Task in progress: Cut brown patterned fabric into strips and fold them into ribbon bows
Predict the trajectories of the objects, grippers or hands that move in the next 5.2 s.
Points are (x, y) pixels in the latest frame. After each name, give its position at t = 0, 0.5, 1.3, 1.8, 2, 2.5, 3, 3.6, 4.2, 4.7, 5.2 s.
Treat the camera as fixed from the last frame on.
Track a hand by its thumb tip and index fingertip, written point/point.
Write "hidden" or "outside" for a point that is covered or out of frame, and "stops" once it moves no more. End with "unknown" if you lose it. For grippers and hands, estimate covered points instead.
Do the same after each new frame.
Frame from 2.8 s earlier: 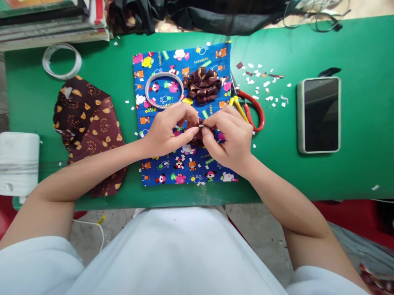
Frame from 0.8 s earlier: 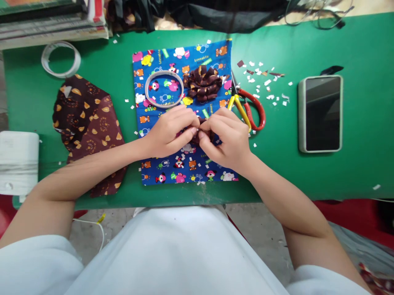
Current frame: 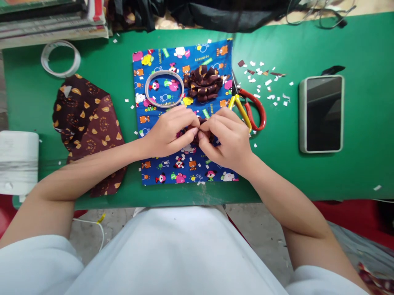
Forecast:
small brown fabric strip: (199, 129) (227, 118) (208, 116) (201, 121) (199, 121) (197, 120) (198, 122) (197, 126) (197, 129) hidden hidden
left hand: (199, 129)/(195, 135) (198, 151)/(191, 153) (196, 154)/(193, 153) (201, 120)/(201, 117) (200, 120)/(200, 115) (197, 118)/(199, 116) (197, 118)/(196, 118) (197, 119)/(197, 122) (190, 114)/(191, 115) (200, 123)/(194, 116) (198, 128)/(195, 119)
right hand: (200, 132)/(200, 137) (234, 110)/(232, 123) (211, 116)/(207, 115) (204, 123)/(196, 125) (203, 123)/(196, 124) (205, 120)/(198, 122) (215, 121)/(206, 120) (206, 131)/(199, 134) (210, 124)/(200, 131) (231, 106)/(218, 110) (239, 107)/(244, 102)

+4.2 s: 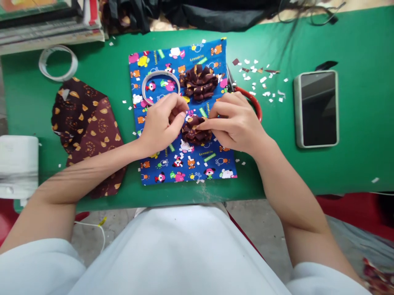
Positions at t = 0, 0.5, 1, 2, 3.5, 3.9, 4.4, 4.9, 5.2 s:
brown patterned fabric sheet: (88, 136) (88, 136) (88, 136) (94, 152) (160, 117) (154, 123) (183, 118) (186, 122) (185, 118)
scissors with red and yellow handles: (238, 92) (238, 92) (235, 103) (237, 104) (210, 127) (224, 115) (240, 131) (245, 109) (275, 84)
left hand: (187, 113)/(188, 113) (197, 122)/(191, 115) (195, 126)/(192, 118) (114, 128)/(93, 122) (132, 96)/(127, 101) (116, 84)/(119, 85) (187, 136)/(190, 126) (189, 145)/(190, 143) (122, 99)/(118, 88)
right hand: (207, 123)/(197, 129) (226, 104)/(214, 108) (235, 104)/(239, 100) (232, 108)/(238, 98) (214, 130)/(212, 133) (218, 125)/(222, 123) (198, 183)/(208, 142) (200, 151)/(220, 132) (224, 115)/(238, 116)

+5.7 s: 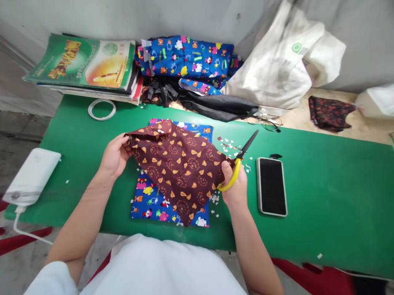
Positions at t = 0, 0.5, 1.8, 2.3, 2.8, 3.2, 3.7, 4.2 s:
brown patterned fabric sheet: (177, 166) (169, 157) (169, 144) (166, 145) (166, 147) (168, 144) (167, 142) (167, 137)
scissors with red and yellow handles: (238, 160) (243, 157) (211, 105) (218, 159) (245, 151) (250, 149) (235, 160) (220, 172)
left hand: (129, 138)/(131, 138) (114, 132)/(116, 129) (130, 173)/(129, 163) (156, 178)/(157, 165) (227, 163)/(225, 174) (216, 146)/(210, 164) (212, 138)/(204, 156) (213, 124)/(210, 140)
right hand: (222, 160)/(224, 161) (222, 158)/(229, 163) (208, 115)/(213, 111) (211, 162)/(225, 165) (225, 154)/(233, 157) (232, 149)/(237, 154) (223, 164)/(227, 168) (208, 181)/(216, 180)

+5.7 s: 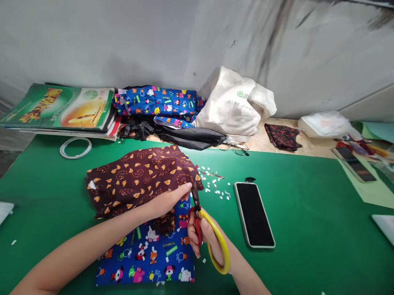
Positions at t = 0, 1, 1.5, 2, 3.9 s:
left hand: (190, 181)/(192, 198) (187, 184)/(184, 198) stops
right hand: (197, 217)/(194, 229) (194, 220)/(183, 231) (192, 217)/(184, 231) (191, 215)/(184, 230) (189, 220)/(183, 232)

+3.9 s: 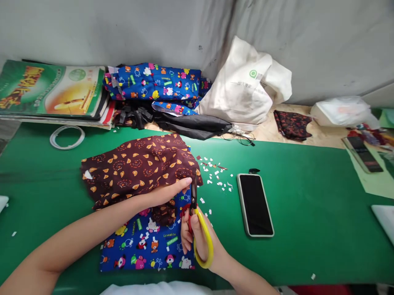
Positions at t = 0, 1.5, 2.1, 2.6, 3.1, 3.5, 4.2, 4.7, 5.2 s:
right hand: (191, 213)/(184, 223) (188, 216)/(182, 224) (185, 216)/(183, 236) (188, 214)/(185, 227) (195, 214)/(186, 224) (196, 211)/(186, 221) (193, 210)/(184, 221) (193, 211)/(186, 222) (192, 211)/(184, 224)

